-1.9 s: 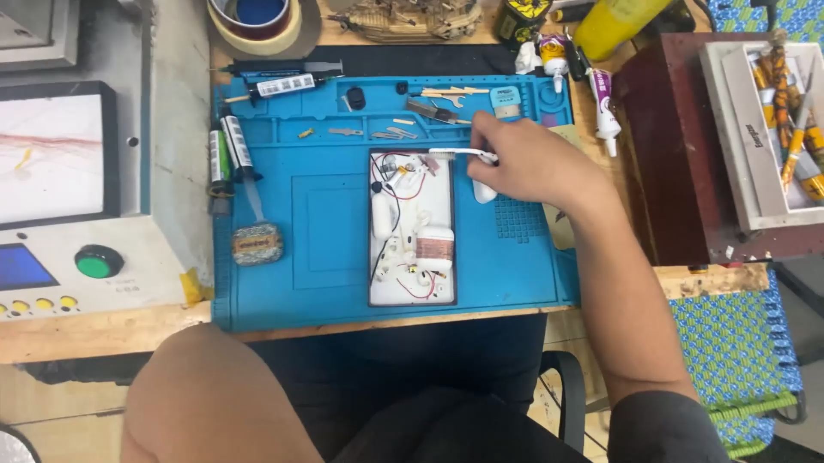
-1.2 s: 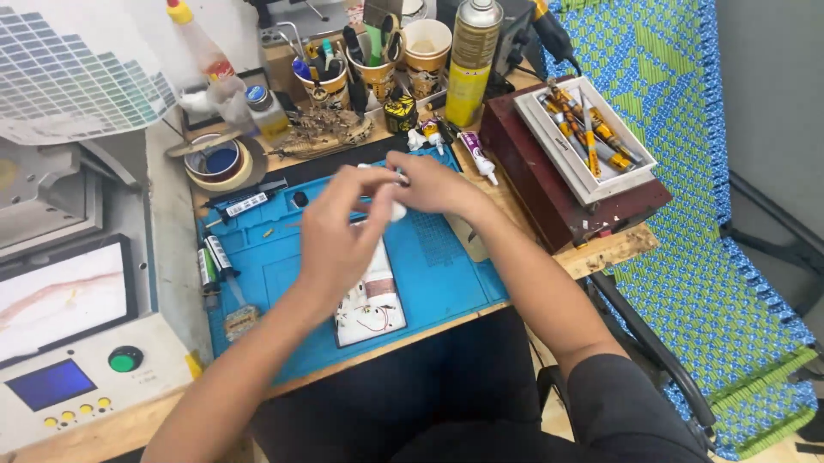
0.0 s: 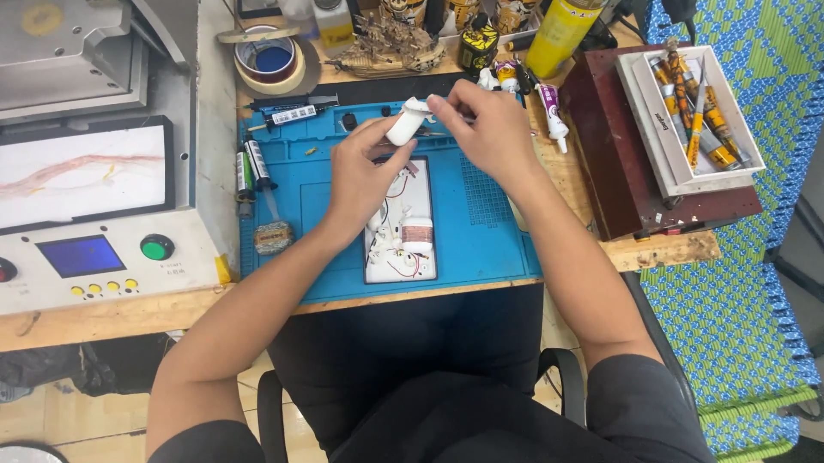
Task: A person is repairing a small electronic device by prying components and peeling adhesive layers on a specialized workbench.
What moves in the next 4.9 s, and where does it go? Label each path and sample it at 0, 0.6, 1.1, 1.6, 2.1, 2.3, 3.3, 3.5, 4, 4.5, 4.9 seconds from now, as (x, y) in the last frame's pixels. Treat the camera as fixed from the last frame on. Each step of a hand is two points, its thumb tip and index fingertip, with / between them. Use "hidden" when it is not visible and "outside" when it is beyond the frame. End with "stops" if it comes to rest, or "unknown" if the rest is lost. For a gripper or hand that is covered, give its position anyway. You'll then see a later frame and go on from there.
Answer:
white earbud charging case: (406, 125) (404, 127) (409, 125) (406, 129) (404, 129) (405, 129) (400, 124) (392, 115) (392, 137) (390, 146) (411, 170)
white and orange toothbrush: (431, 109) (423, 120) (444, 103) (437, 108) (449, 111) (450, 110) (456, 109) (479, 84) (438, 221) stops
left hand: (415, 144)/(412, 111) (414, 146)/(417, 124) (407, 143)/(420, 121) (415, 145)/(394, 125) (408, 142)/(393, 114) (410, 142)/(389, 108) (413, 136)/(397, 116) (401, 121)/(394, 101) (381, 121)/(413, 110) (391, 126)/(408, 120) (415, 140)/(437, 161)
right hand: (431, 101)/(454, 120) (422, 115)/(444, 125) (429, 104)/(428, 97) (420, 107)/(415, 123) (425, 115)/(408, 106) (425, 117)/(411, 106) (423, 118)/(416, 113) (460, 97)/(465, 97) (519, 164)/(511, 153) (653, 67)/(686, 96) (796, 27)/outside

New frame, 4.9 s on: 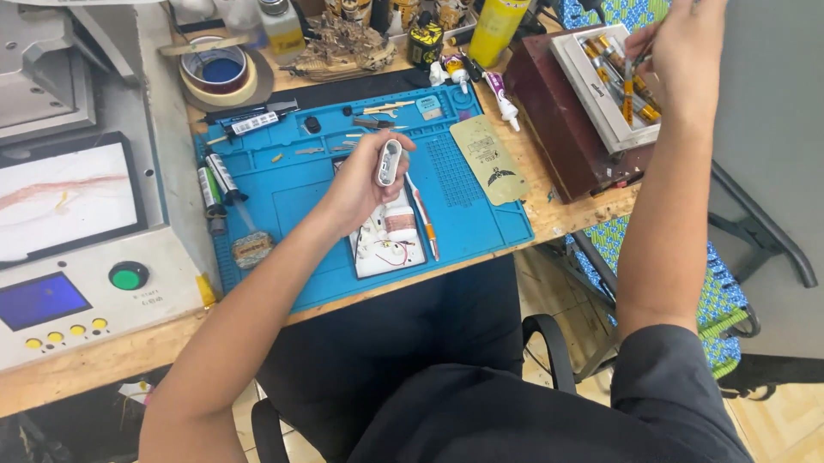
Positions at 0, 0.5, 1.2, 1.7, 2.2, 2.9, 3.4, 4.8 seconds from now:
slim orange and black patterned tool: (642, 54) (659, 32) (640, 33) (649, 33) (634, 31) (470, 52) (481, 59) (442, 126)
left hand: (388, 133)/(413, 150) (383, 123)/(405, 137) (383, 125)/(405, 135) (405, 156)/(407, 129) (411, 173)/(411, 122) (414, 177)/(413, 132) (421, 177)/(401, 117) (398, 182)/(385, 130)
right hand: (689, 2)/outside (618, 72)/(649, 69) (637, 73)/(637, 67) (628, 78)/(643, 63) (625, 63)/(639, 60) (461, 41)/(421, 71) (442, 77)/(437, 78) (401, 146)/(392, 139)

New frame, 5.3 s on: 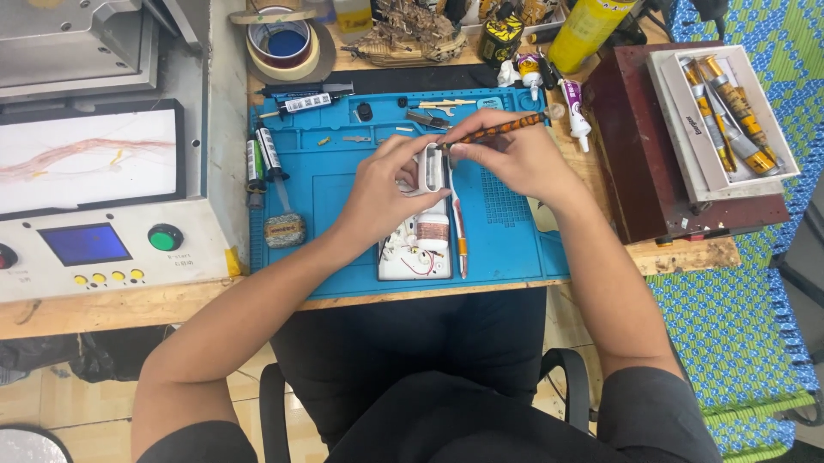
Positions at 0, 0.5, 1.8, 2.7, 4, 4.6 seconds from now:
white earbud charging case: (431, 168) (432, 166) (430, 175) (409, 162) (421, 173) (423, 172)
white and orange toothbrush: (457, 221) (457, 221) (457, 221) (457, 221) (455, 164) (459, 162)
slim orange and black patterned tool: (496, 130) (506, 127) (732, 118) stops
left hand: (443, 193)/(438, 135) (443, 187)/(445, 127) (456, 203)/(430, 194) (435, 183)/(417, 151) (427, 194)/(434, 147) (431, 197)/(437, 147)
right hand: (453, 147)/(445, 138) (454, 147)/(451, 136) (729, 116)/(749, 134) (444, 162)/(445, 152) (433, 168)/(440, 154) (441, 167)/(444, 156)

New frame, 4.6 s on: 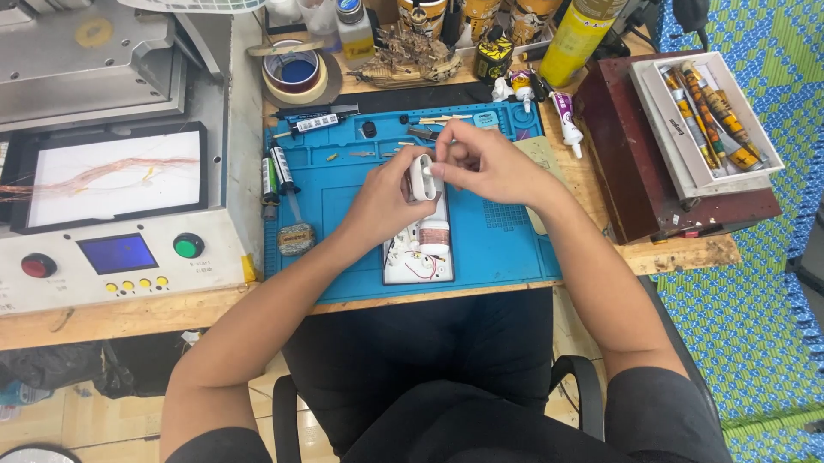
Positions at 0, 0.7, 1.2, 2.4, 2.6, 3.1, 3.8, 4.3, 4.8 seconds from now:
right hand: (438, 171)/(440, 161) (438, 174)/(442, 174) (434, 169)/(440, 174) (432, 179)/(450, 192) (436, 160)/(456, 178) (435, 152)/(451, 173) (435, 164)/(455, 179) (434, 161)/(453, 177) (437, 155)/(456, 172)

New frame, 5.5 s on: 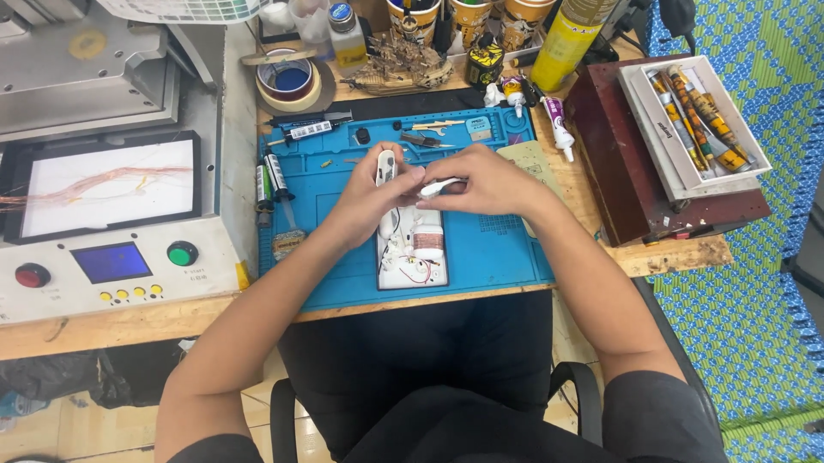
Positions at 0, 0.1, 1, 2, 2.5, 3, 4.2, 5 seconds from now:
white earbud charging case: (385, 168) (382, 166) (384, 168) (390, 177) (400, 196) stops
white and orange toothbrush: (444, 186) (445, 186) (451, 183) (450, 196) (458, 211) stops
left hand: (422, 172)/(404, 163) (421, 172)/(402, 158) (420, 176)/(401, 163) (427, 192)/(410, 172) (436, 222)/(421, 195) (435, 218)/(419, 186) (431, 209)/(416, 185) (437, 217)/(423, 190)
right hand: (419, 202)/(407, 191) (421, 201)/(407, 189) (424, 198)/(412, 188) (423, 214)/(412, 207) (433, 240)/(426, 241) (434, 229)/(426, 233) (435, 236)/(427, 235) (440, 238)/(426, 235)

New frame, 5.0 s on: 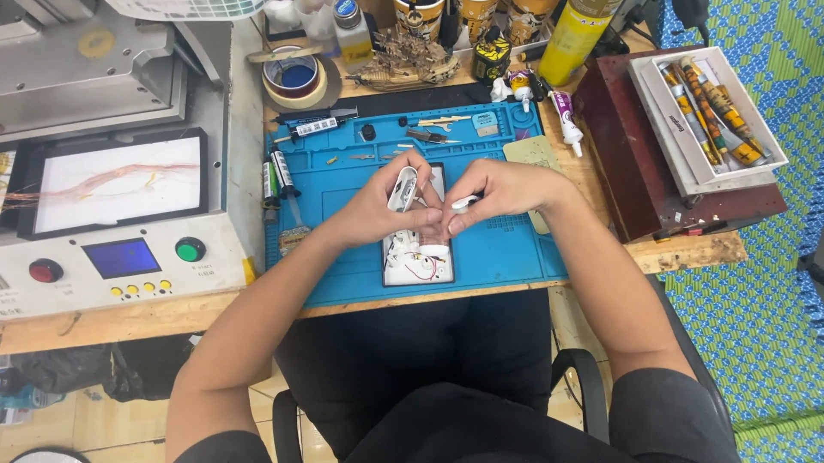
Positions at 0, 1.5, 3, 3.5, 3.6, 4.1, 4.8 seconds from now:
white earbud charging case: (403, 189) (405, 194) (415, 210) stops
white and orange toothbrush: (465, 202) (465, 207) (466, 220) (469, 221) (468, 223) (464, 224) (471, 220)
left hand: (440, 213)/(426, 185) (443, 223)/(427, 193) (451, 246)/(437, 208) (452, 235)/(438, 209) (451, 237)/(437, 208) (447, 240)/(435, 208) (446, 231)/(433, 208)
right hand: (443, 233)/(429, 231) (446, 239)/(431, 236) (452, 253)/(443, 258) stops

